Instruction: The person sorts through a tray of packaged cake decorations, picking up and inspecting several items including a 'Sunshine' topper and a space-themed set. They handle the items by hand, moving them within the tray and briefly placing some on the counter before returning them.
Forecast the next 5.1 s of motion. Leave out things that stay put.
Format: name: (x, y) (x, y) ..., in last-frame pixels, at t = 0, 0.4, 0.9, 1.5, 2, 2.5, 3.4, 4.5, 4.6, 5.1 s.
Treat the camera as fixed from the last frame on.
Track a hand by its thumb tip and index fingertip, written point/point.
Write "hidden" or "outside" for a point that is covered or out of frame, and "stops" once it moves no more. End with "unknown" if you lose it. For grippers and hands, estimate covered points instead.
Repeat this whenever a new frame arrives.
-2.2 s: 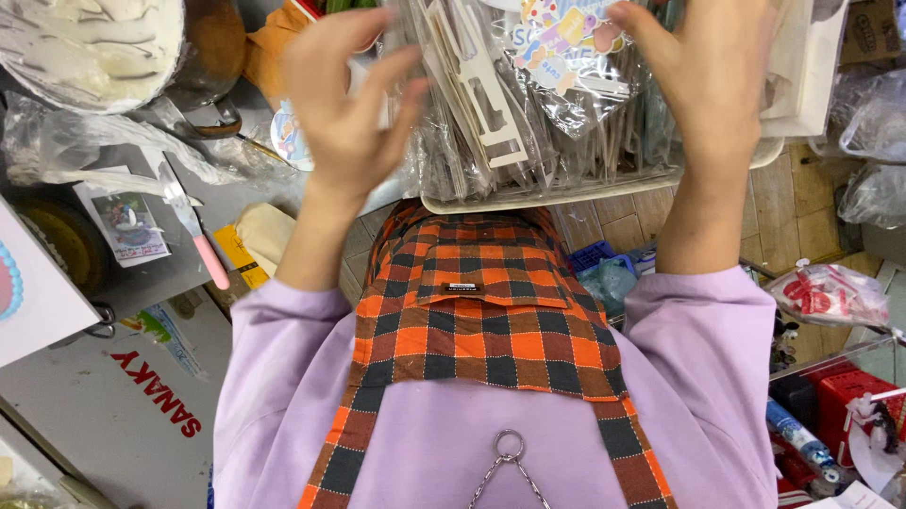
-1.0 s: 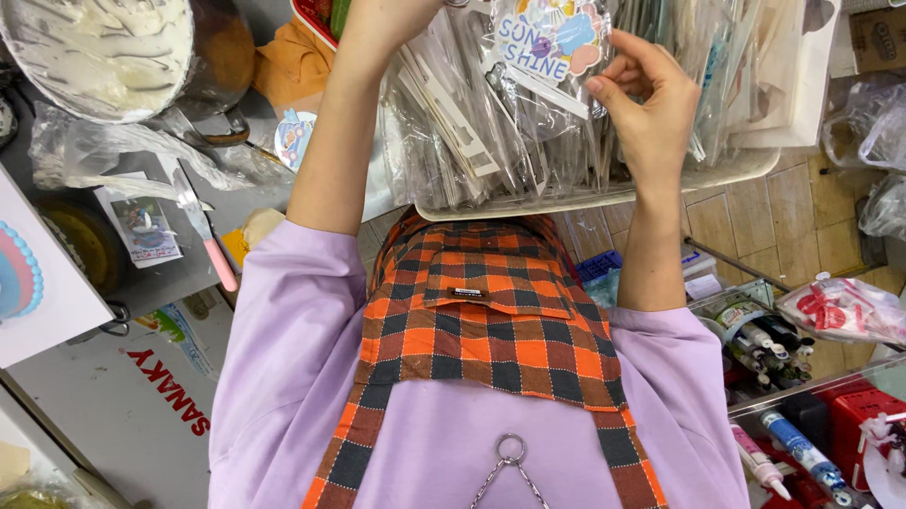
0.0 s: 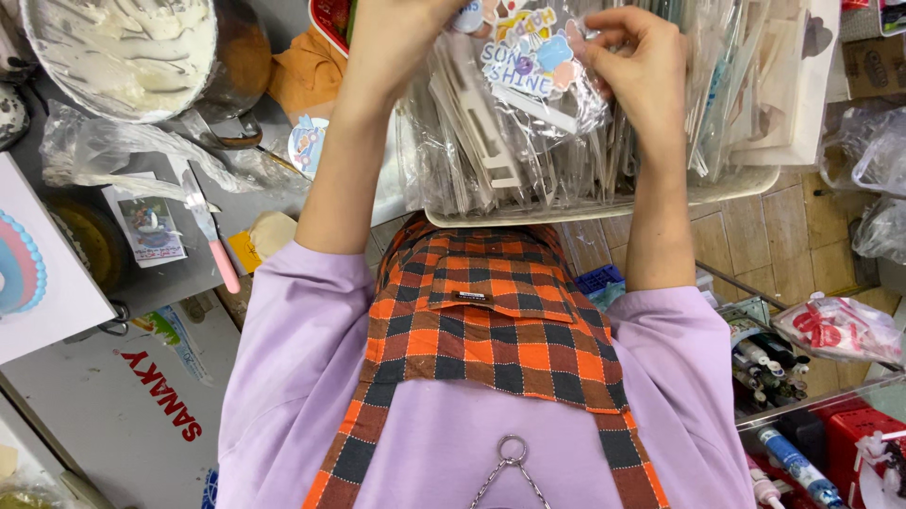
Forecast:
Sunshine topper packet: (529, 69) (536, 82) hidden hidden hidden (546, 35) stops
blue Happy Birthday paper cutouts: hidden (503, 28) (514, 51) (528, 73) (374, 78) (223, 159) (263, 121) (323, 155) (328, 157) (347, 148)
pastel balloon Happy paper cutout: hidden hidden (715, 37) (581, 56) (487, 69) (445, 86) (382, 113) (346, 140) (349, 139) (375, 122)
right hand: (582, 50)/(590, 24) (580, 56)/(598, 15) (731, 37)/outside (549, 92)/(560, 81) (477, 22)/(486, 17) (351, 150)/(325, 112) (361, 114)/(380, 96) (338, 137)/(346, 125) (343, 136)/(349, 123) (376, 129)/(362, 67)

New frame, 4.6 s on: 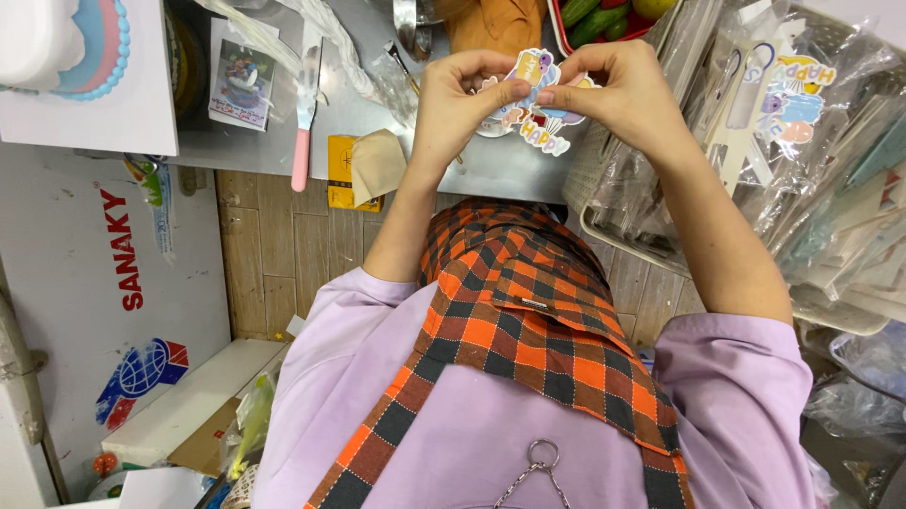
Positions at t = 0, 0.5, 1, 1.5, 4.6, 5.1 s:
Sunshine topper packet: (787, 103) (787, 103) (787, 103) (756, 104) (740, 147) (549, 45)
blue Happy Birthday paper cutouts: (507, 107) (552, 110) (729, 214) (779, 248) hidden hidden
pastel balloon Happy paper cutout: (541, 102) (600, 102) (745, 213) (787, 251) hidden hidden
left hand: (519, 85)/(519, 69) (566, 101)/(555, 74) (736, 240)/(783, 189) (717, 97)/(752, 33) (725, 109)/(745, 92) unknown
right hand: (544, 97)/(551, 88) (607, 109)/(628, 46) (736, 214)/(730, 189) (798, 259)/(800, 242) (566, 254)/(564, 236) (525, 86)/(515, 65)

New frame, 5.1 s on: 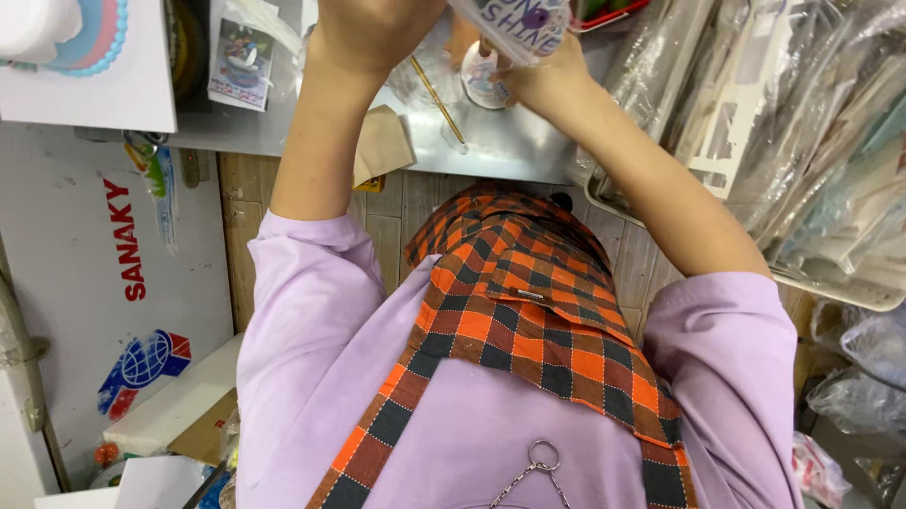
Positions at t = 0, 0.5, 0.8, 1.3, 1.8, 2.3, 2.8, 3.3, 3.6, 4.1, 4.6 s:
Sunshine topper packet: (527, 23) (596, 40) (750, 131) (839, 177) (827, 158) outside outside outside hidden hidden hidden
large flat beige decoration packets: (864, 212) (864, 212) (864, 212) (864, 212) (864, 212) outside outside outside outside outside outside
right hand: (506, 68)/(494, 47) (648, 49)/outside (797, 104)/(784, 79) outside/(873, 171) (882, 176)/(893, 149) outside outside outside outside outside outside

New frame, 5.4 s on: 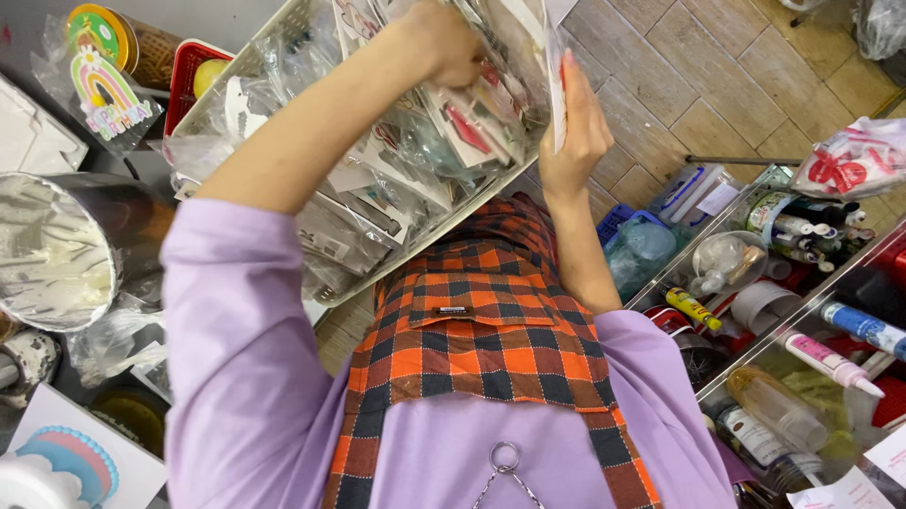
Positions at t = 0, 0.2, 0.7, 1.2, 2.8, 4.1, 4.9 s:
white-backed scalloped topper packet: hidden hidden hidden hidden (513, 51) (546, 14) (493, 89)
left hand: (466, 75)/(459, 62) (485, 47)/(482, 38) (499, 55)/(499, 50) (496, 62)/(490, 62) (468, 51)/(493, 1) (448, 84)/(466, 80) unknown
right hand: (566, 90)/(573, 55) (569, 91)/(575, 55) (573, 92)/(580, 53) (575, 97)/(584, 56) (549, 59)/(550, 16) (573, 29)/(585, 5) (473, 138)/(488, 122)

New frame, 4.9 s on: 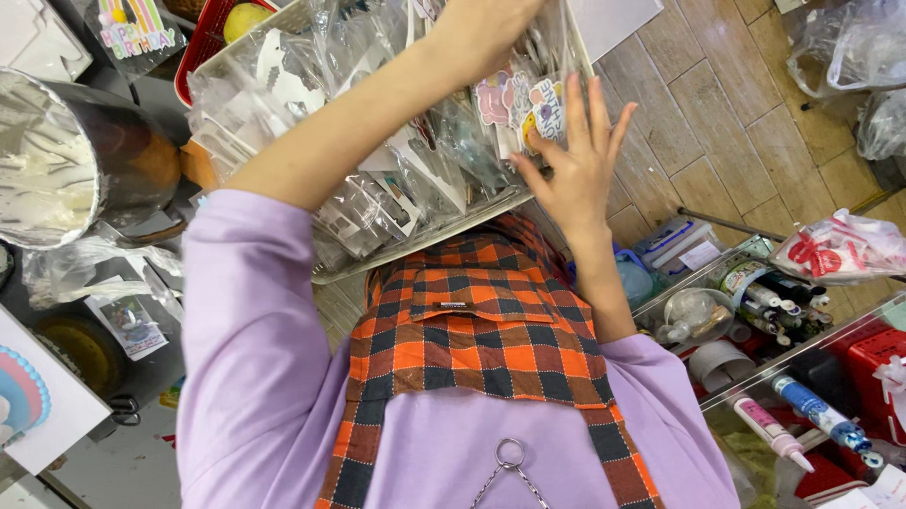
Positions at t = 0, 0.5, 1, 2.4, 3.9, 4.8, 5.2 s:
right hand: (514, 153)/(532, 141) (525, 150)/(534, 138) (485, 176)/(524, 99) (527, 83)/(510, 46) (570, 79)/(577, 3) (573, 75)/(582, 18) (573, 80)/(581, 21)

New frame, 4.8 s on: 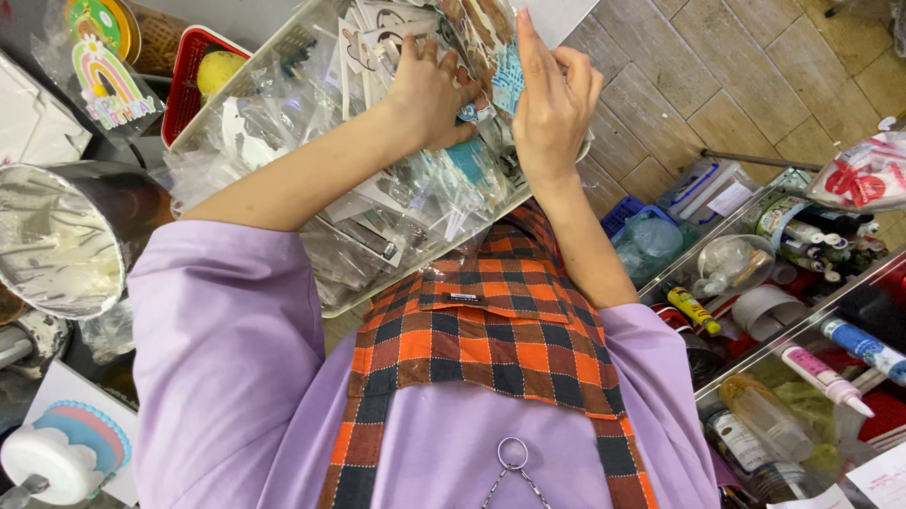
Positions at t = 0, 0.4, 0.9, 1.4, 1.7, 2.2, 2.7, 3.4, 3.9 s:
blue and brown topper packets: (503, 68) (500, 71) (501, 61) (501, 54) (500, 44) (501, 64) (515, 49) (474, 49) (474, 49)
stack of white card packets: hidden hidden hidden hidden hidden (435, 91) (479, 72) (469, 84) (465, 67)
left hand: (476, 135)/(478, 76) (459, 164)/(457, 78) (468, 69)/(455, 31) (423, 44)/(423, 31) (439, 90)/(473, 49) (408, 120)/(410, 72) (404, 124)/(394, 70) (457, 38)/(434, 20) (376, 94)/(381, 73)
right hand: (534, 70)/(528, 16) (535, 75)/(527, 19) (509, 74)/(525, 15) (515, 68)/(528, 7) (465, 121)/(469, 115) (456, 161)/(486, 73) (524, 103)/(509, 68) (459, 117)/(477, 64) (484, 86)/(501, 29)

